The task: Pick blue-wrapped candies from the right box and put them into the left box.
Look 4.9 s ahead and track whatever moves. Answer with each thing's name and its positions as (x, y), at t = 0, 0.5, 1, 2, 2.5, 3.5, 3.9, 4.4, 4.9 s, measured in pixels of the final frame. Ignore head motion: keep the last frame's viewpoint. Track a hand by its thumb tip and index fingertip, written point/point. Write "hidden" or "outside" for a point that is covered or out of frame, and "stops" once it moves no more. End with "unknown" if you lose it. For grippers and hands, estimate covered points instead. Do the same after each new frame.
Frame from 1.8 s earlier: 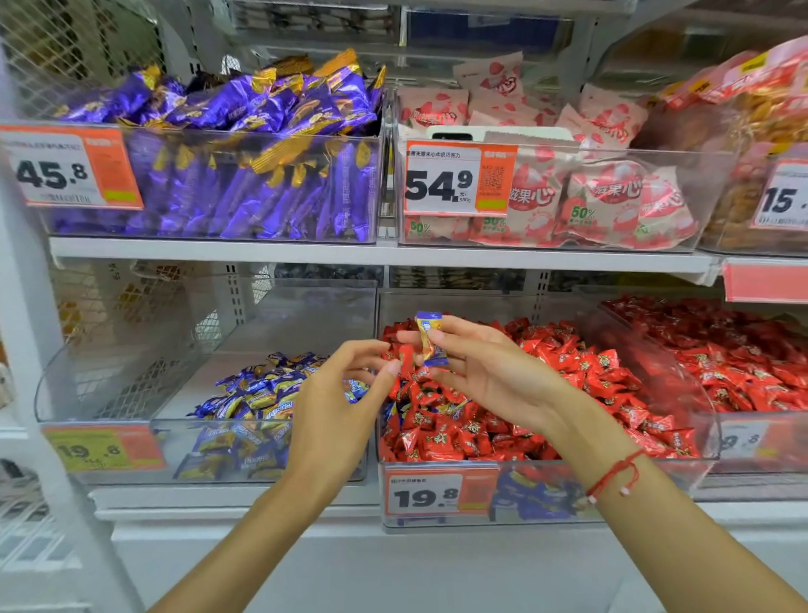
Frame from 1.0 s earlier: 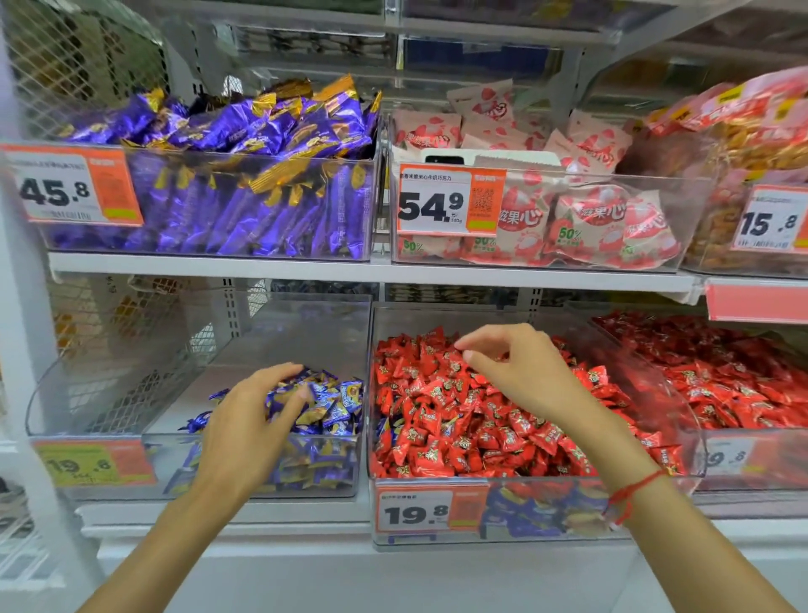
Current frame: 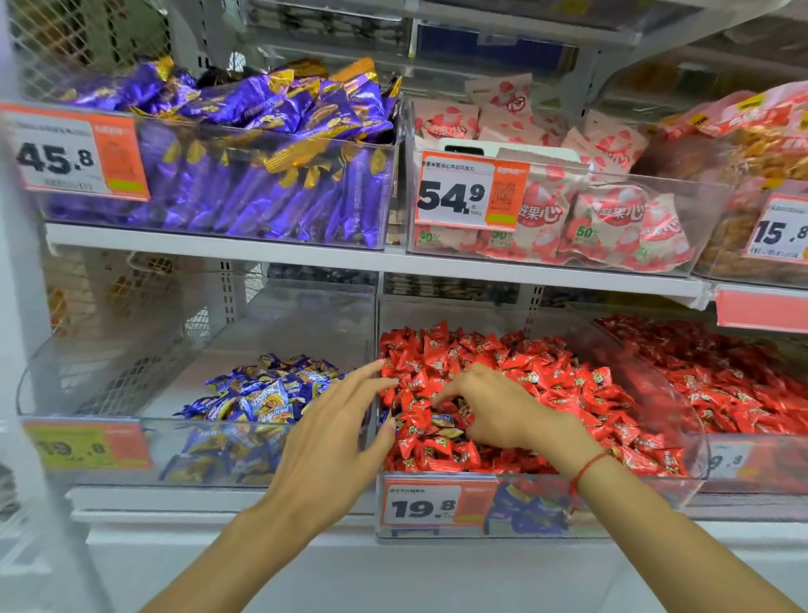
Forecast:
blue-wrapped candy: hidden (438, 385) (467, 362) (425, 323) hidden hidden hidden hidden hidden
blue-wrapped candy: hidden hidden hidden hidden hidden (439, 368) (440, 353) (412, 339) hidden
red-wrapped candy: hidden hidden hidden hidden hidden (473, 349) (485, 341) (471, 341) (479, 386)
left hand: (396, 415)/(402, 373) (414, 413)/(409, 369) (462, 353)/(463, 352) (436, 311)/(447, 314) (367, 365)/(359, 330) (440, 346)/(440, 326) (440, 363)/(443, 325) (419, 344)/(415, 317) (310, 361)/(306, 331)
right hand: (469, 422)/(431, 400) (441, 404)/(475, 416) (461, 391)/(458, 389) (443, 328)/(444, 320) (428, 393)/(418, 390) (440, 363)/(438, 357) (454, 339)/(439, 345) (435, 338)/(421, 342) (472, 408)/(457, 366)

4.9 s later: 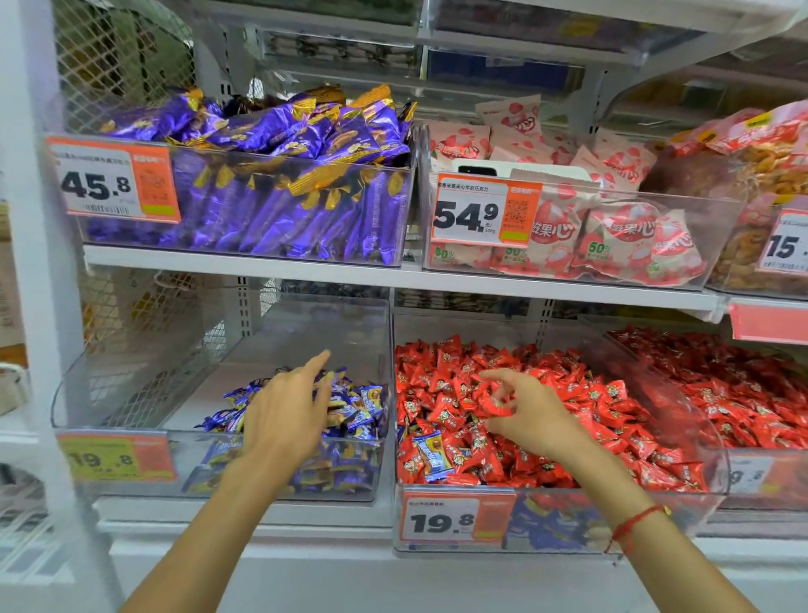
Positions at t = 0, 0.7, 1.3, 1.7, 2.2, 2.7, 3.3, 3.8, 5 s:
blue-wrapped candy: (433, 455) (446, 369) hidden hidden hidden hidden hidden hidden hidden
blue-wrapped candy: hidden hidden hidden hidden (437, 378) (331, 355) hidden hidden hidden
left hand: (329, 375)/(324, 345) (447, 363)/(449, 334) (390, 383)/(386, 349) (391, 385)/(398, 359) (451, 389)/(455, 352) (333, 361)/(328, 361) (579, 405)/(592, 373) (551, 437)/(558, 425) (488, 409)/(495, 395)
right hand: (488, 421)/(472, 379) (444, 362)/(440, 357) (435, 383)/(423, 380) (410, 419)/(413, 417) (452, 369)/(441, 375) (475, 397)/(469, 399) (663, 427)/(651, 380) (670, 431)/(649, 393) (573, 428)/(568, 390)

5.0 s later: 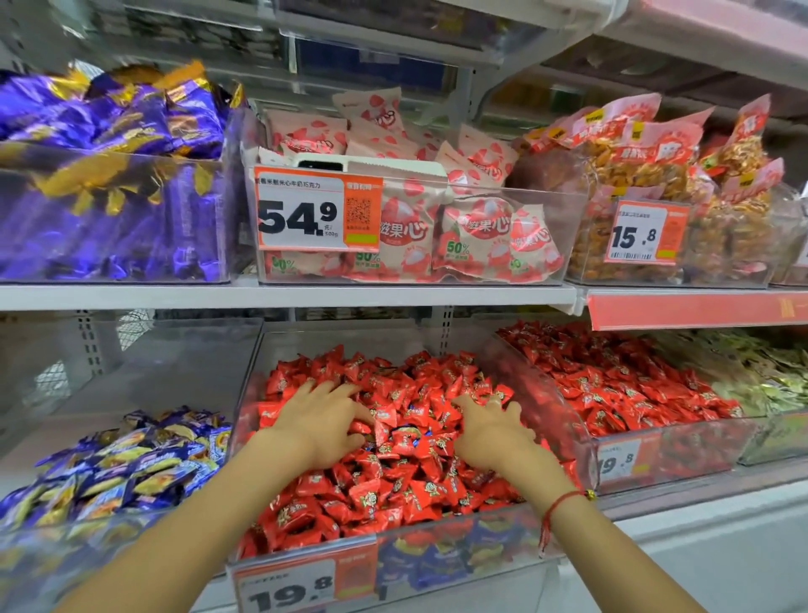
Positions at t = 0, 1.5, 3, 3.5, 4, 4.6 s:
blue-wrapped candy: hidden (421, 441) (343, 404) (341, 406) (343, 404) (347, 403)
blue-wrapped candy: hidden hidden hidden (416, 412) (433, 380) (388, 379)
left hand: (369, 431)/(381, 413) (367, 449)/(381, 416) (363, 400)/(364, 384) (361, 400)/(366, 399) (366, 402)/(369, 393) (369, 405)/(373, 372)
right hand: (459, 438)/(455, 396) (486, 422)/(450, 401) (412, 414)/(413, 396) (422, 415)/(405, 402) (406, 376)/(417, 368) (363, 376)/(380, 383)

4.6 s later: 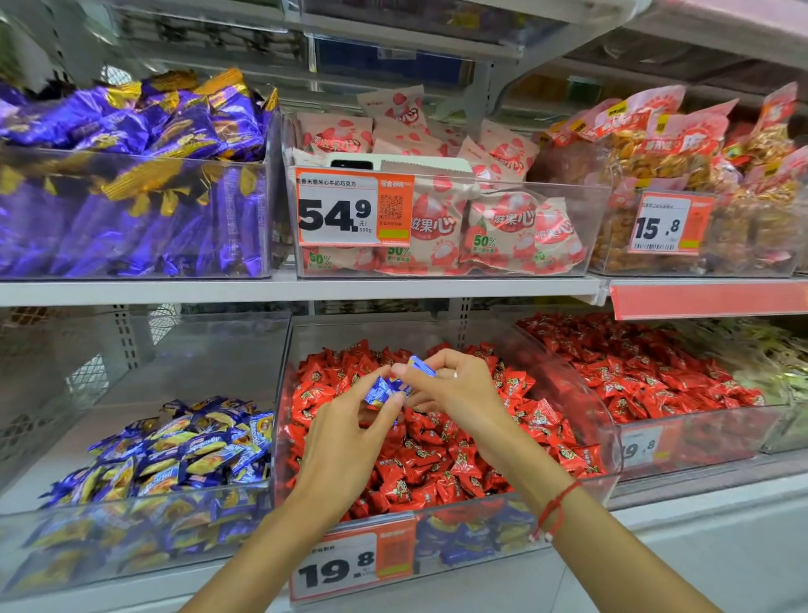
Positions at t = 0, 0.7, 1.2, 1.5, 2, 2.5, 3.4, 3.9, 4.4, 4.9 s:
blue-wrapped candy: (383, 392) (364, 404) (362, 401) (363, 404) (352, 397) (367, 389) hidden hidden hidden hidden
blue-wrapped candy: (419, 369) (373, 382) (378, 377) (379, 384) (370, 383) (379, 370) hidden hidden hidden hidden
blue-wrapped candy: hidden hidden hidden (454, 389) (456, 393) (414, 397) (376, 391) (225, 371) hidden hidden
left hand: (403, 393)/(405, 362) (394, 388)/(382, 411) (386, 380)/(368, 423) (386, 384)/(367, 418) (376, 375)/(349, 408) (408, 371)/(398, 393) (255, 340)/(274, 353) (252, 363)/(250, 339) (312, 387)/(303, 352) (312, 400)/(314, 372)
right hand: (395, 366)/(412, 374) (463, 384)/(451, 372) (427, 366)/(436, 362) (439, 362)/(443, 379) (432, 364)/(431, 374) (383, 347)/(376, 361) (364, 375)/(353, 364) (339, 413)/(331, 411) (424, 388)/(400, 387) (409, 414)/(422, 404)

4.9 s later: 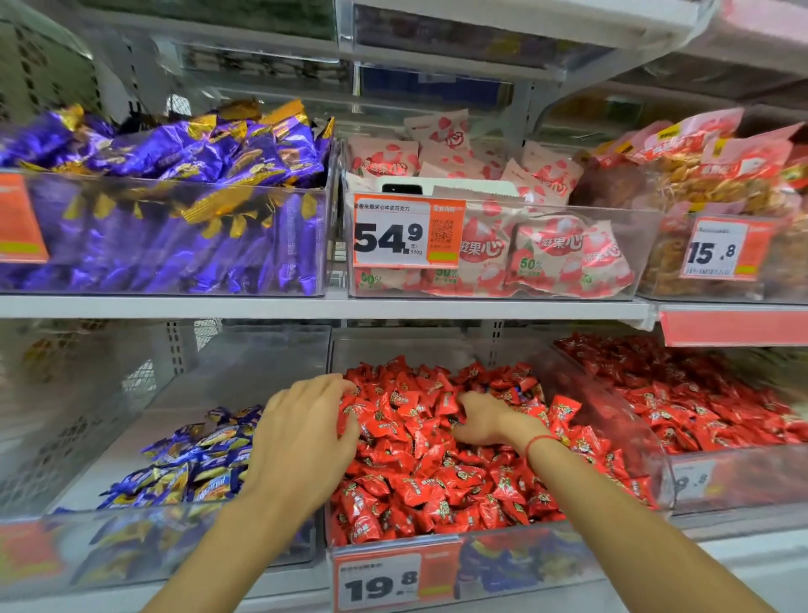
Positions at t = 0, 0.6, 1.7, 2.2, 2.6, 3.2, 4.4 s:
blue-wrapped candy: (451, 425) (445, 426) (413, 413) (290, 394) hidden hidden hidden
red-wrapped candy: hidden (471, 421) (460, 393) (505, 403) hidden hidden hidden
blue-wrapped candy: hidden hidden hidden hidden (502, 427) (456, 422) hidden
left hand: (357, 414)/(358, 387) (448, 420)/(445, 364) (435, 422)/(435, 392) (322, 402)/(296, 407) (337, 404)/(328, 380) (455, 420)/(456, 387) (438, 459)/(441, 447)
right hand: (444, 431)/(456, 421) (435, 435)/(450, 450) (429, 399)/(431, 388) (486, 416)/(473, 403) (492, 437)/(482, 429) (458, 410)/(448, 421) (520, 393)/(514, 381)

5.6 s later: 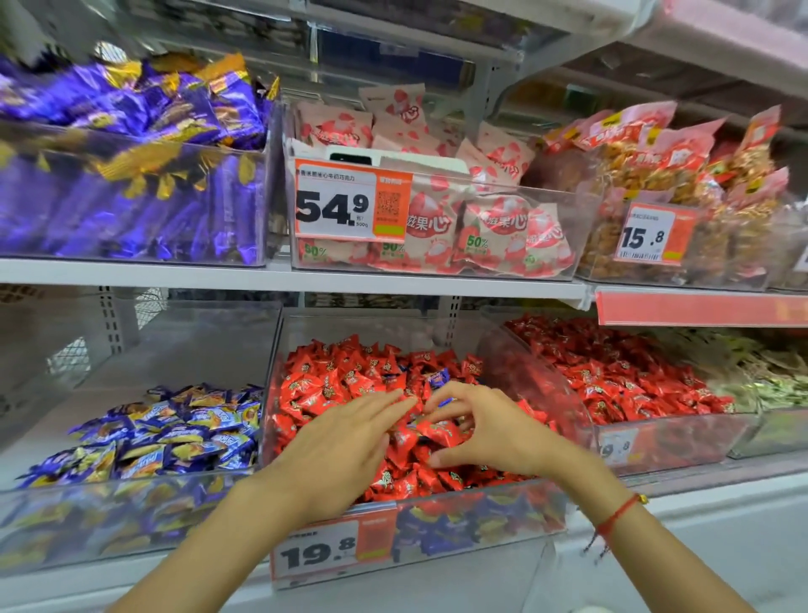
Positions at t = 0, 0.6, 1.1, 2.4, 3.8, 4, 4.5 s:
blue-wrapped candy: hidden (391, 449) (364, 385) (354, 367) hidden hidden hidden
blue-wrapped candy: hidden (441, 405) (418, 377) (386, 356) hidden hidden hidden
blue-wrapped candy: hidden hidden (445, 411) (445, 411) (433, 400) (440, 404) (401, 412)
left hand: (392, 424)/(419, 379) (409, 444)/(406, 423) (386, 384)/(382, 381) (387, 356)/(387, 349) (324, 402)/(325, 366) (335, 442)/(340, 416) (383, 385)/(384, 342)
right hand: (426, 464)/(423, 413) (426, 412)/(416, 398) (420, 372)/(412, 373) (392, 368)/(389, 357) (427, 408)/(424, 379) (426, 414)/(429, 393) (391, 427)/(391, 415)

